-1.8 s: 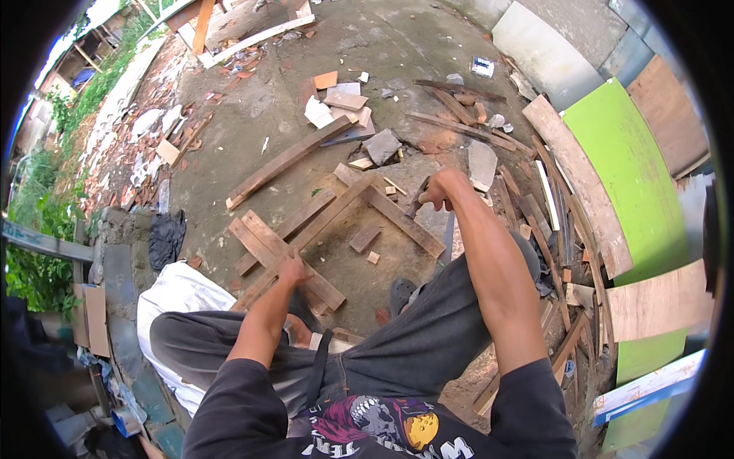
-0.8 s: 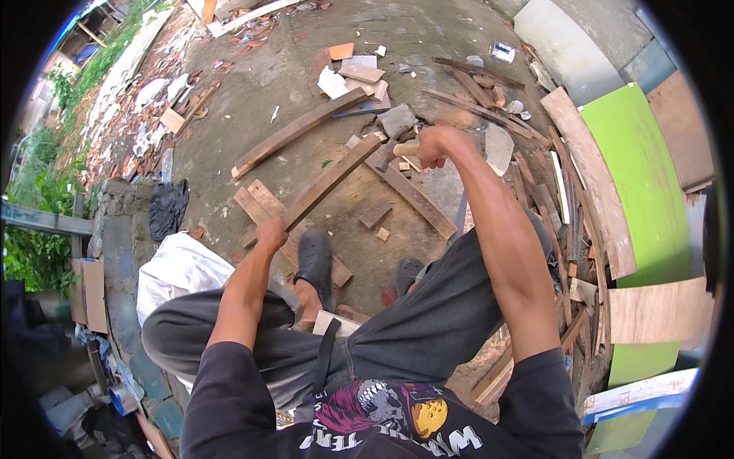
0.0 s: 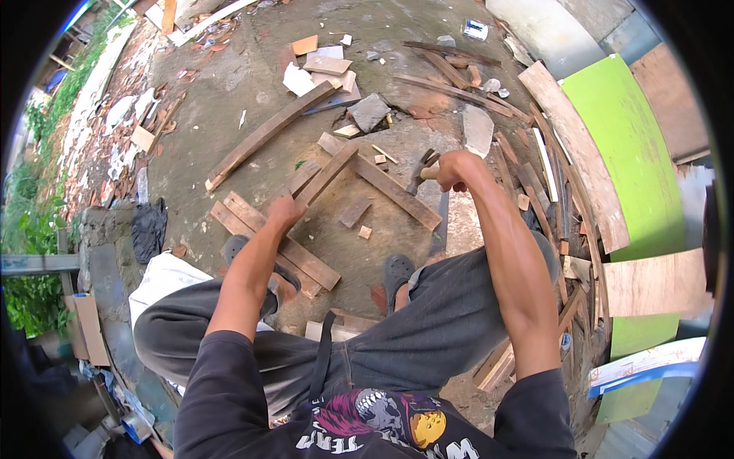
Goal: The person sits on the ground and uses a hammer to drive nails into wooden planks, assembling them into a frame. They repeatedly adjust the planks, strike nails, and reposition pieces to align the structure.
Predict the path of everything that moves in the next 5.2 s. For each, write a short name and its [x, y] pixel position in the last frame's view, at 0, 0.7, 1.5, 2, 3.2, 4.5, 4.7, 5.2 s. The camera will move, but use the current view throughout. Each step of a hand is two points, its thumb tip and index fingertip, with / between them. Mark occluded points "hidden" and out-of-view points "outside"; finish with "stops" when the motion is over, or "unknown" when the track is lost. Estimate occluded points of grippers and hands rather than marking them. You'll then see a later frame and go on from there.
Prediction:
claw hammer with wooden handle: [428, 173] [418, 171] [416, 173] [409, 185] [383, 217] [400, 211] [404, 220] [385, 224]
long wooden beam with nails: [296, 207] [306, 208] [304, 246] [318, 239] [322, 229] stops
left hand: [306, 207]/[288, 194] [299, 223]/[299, 206] [299, 262]/[292, 245] [350, 227]/[332, 213] stops
right hand: [445, 191]/[449, 187] [421, 187]/[445, 187] [422, 193]/[443, 185] [411, 190]/[406, 203] [380, 224]/[386, 228] [388, 224]/[394, 225] [387, 221]/[392, 220] [381, 228]/[385, 227]

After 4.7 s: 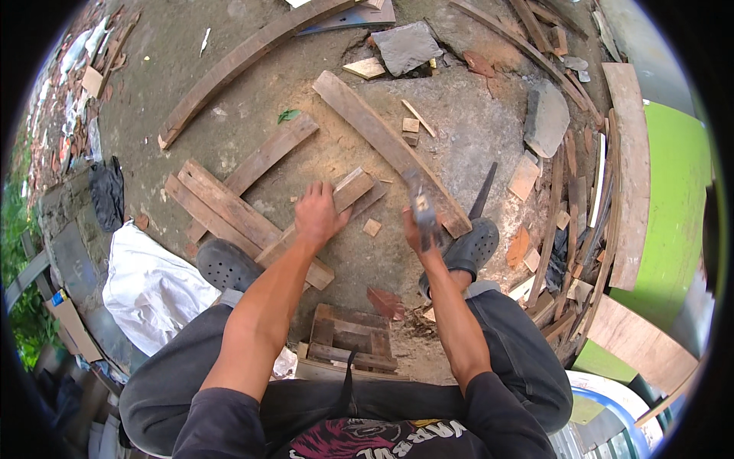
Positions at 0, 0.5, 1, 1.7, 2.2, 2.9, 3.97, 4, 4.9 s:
claw hammer with wooden handle: [423, 215] [396, 212] [386, 193] [537, 307] [561, 306] [552, 315] [394, 160] [389, 156] [416, 203]
long wooden beam with nails: [312, 219] [312, 216] [314, 212] [310, 204] [317, 215] [320, 210] [308, 234] [308, 235] [312, 227]
left hand: [346, 210]/[329, 192] [346, 208]/[329, 191] [344, 207]/[326, 191] [346, 201]/[318, 180] [349, 218]/[318, 188] [349, 205]/[324, 180] [348, 221]/[332, 190] stops
right hand: [400, 212]/[407, 210] [390, 219]/[396, 216] [379, 208]/[384, 212] [533, 339]/[544, 332] [554, 337]/[566, 328] [546, 345]/[562, 338] [395, 190]/[416, 181] [388, 185]/[409, 175] [400, 213]/[407, 223]

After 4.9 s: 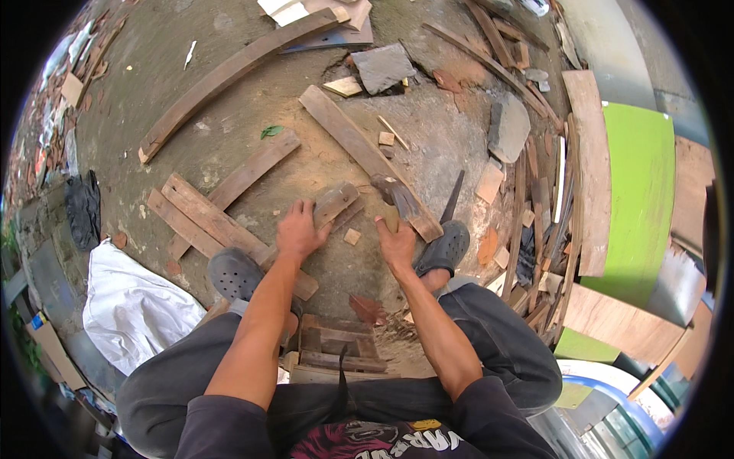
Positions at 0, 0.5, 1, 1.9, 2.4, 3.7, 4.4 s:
claw hammer with wooden handle: [392, 209] [388, 210] [404, 219] [392, 219] [382, 219] [400, 226] [390, 215]
long wooden beam with nails: [295, 238] [289, 229] [309, 250] [297, 242] [303, 240] [292, 229] [299, 242]
left hand: [329, 224]/[312, 204] [321, 216]/[302, 199] [342, 242]/[327, 221] [326, 229]/[316, 211] [330, 231]/[320, 210] [315, 211]/[302, 194] [327, 219]/[314, 214]
right hand: [379, 219]/[385, 228] [377, 222]/[376, 228] [394, 230]/[395, 233] [381, 229]/[385, 232] [374, 231]/[379, 229] [387, 243]/[387, 249] [374, 221]/[378, 224]

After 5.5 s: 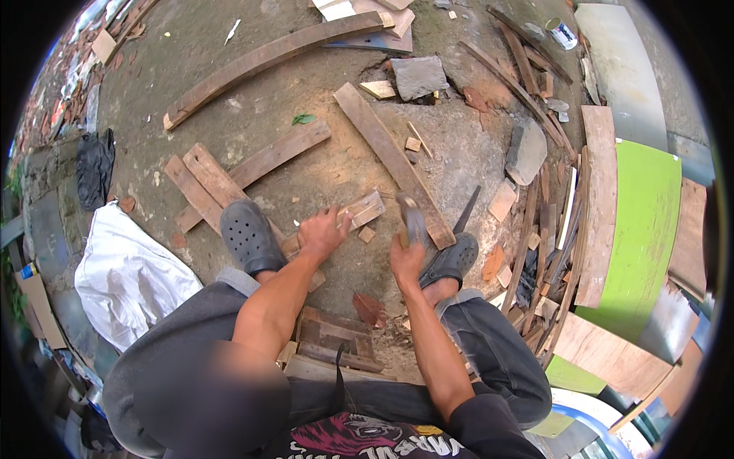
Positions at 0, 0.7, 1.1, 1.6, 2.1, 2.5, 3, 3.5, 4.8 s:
claw hammer with wooden handle: [411, 226] [431, 223] [409, 221] [510, 272] [522, 297] [513, 282] [433, 225] [413, 230] [440, 209]
long wooden beam with nails: [314, 234] [312, 235] [311, 234] [309, 220] [299, 220] [303, 223] [305, 233] [312, 225] [317, 231]
left hand: [350, 216]/[336, 209] [343, 215]/[330, 209] [346, 216]/[329, 205] [331, 225]/[328, 197] [323, 209]/[307, 195] [324, 226]/[311, 207] [327, 237]/[318, 212] [332, 228]/[325, 198] [339, 231]/[334, 206]
right hand: [398, 232]/[401, 231] [412, 225]/[411, 236] [394, 231]/[394, 240] [523, 304]/[527, 297] [527, 325]/[532, 317] [510, 308]/[521, 304] [414, 233]/[413, 247] [399, 239]/[397, 254] [422, 209]/[421, 217]

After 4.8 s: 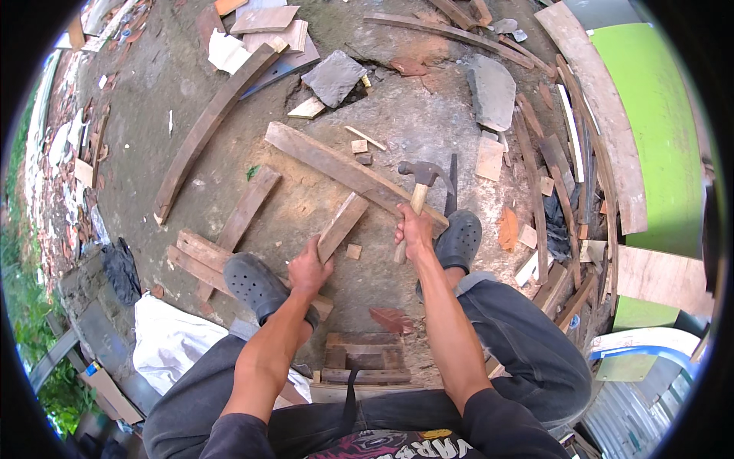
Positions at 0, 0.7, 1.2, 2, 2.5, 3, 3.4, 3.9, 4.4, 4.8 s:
claw hammer with wooden handle: [417, 199] [398, 205] [436, 212] [447, 161] [449, 146] [425, 135] [434, 138] [443, 130] [456, 141] [536, 185]
long wooden beam with nails: [310, 264] [309, 258] [314, 245] [326, 241] [329, 243] [330, 244] [329, 245] [331, 244] [328, 240] [315, 243]
left hand: [331, 257]/[318, 235] [331, 249]/[314, 230] [339, 239]/[317, 225] [351, 229]/[332, 217] [352, 231]/[335, 216] [352, 233]/[336, 216] [352, 233]/[336, 215] [355, 232]/[339, 215] [353, 229]/[333, 215] [343, 220]/[321, 203]
right hand: [397, 207]/[400, 214] [390, 224]/[391, 232] [430, 229]/[426, 236] [430, 166]/[436, 176] [433, 153]/[439, 159] [419, 154]/[427, 157] [431, 161]/[437, 161] [426, 140]/[432, 146] [443, 158]/[449, 161] [549, 217]/[539, 219]

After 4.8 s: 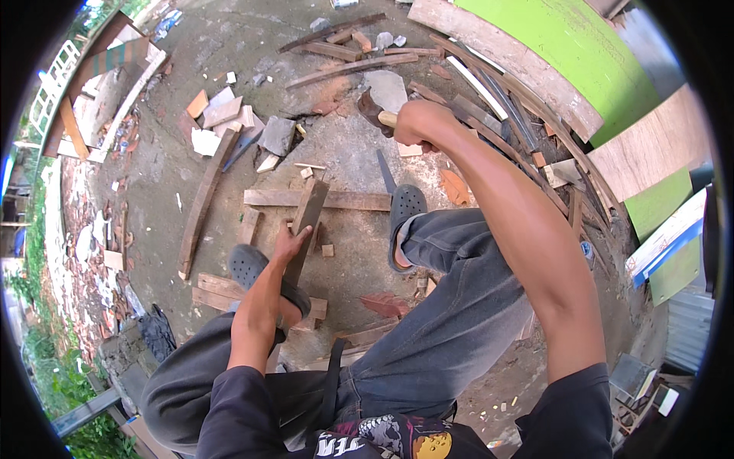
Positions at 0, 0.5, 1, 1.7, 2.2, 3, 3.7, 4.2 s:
claw hammer with wooden handle: [388, 119] [377, 130] [366, 119] [366, 152] [372, 166] [353, 165] [346, 187] [338, 177]
long wooden beam with nails: [298, 252] [263, 260] [256, 259] [283, 263] [282, 261] [274, 258] [285, 262] [285, 261]
left hand: [311, 227]/[296, 223] [255, 217]/[264, 221] [269, 223]/[250, 226] [291, 229]/[284, 235] [279, 217]/[296, 232] [267, 221]/[290, 240] [301, 245]/[286, 240] [302, 244]/[287, 240]
right hand: [413, 133]/[414, 141] [407, 153]/[411, 149] [390, 134]/[406, 133] [391, 161]/[398, 164] [392, 178]/[403, 177] [375, 176]/[383, 177] [349, 203]/[363, 199] [332, 190]/[346, 191]

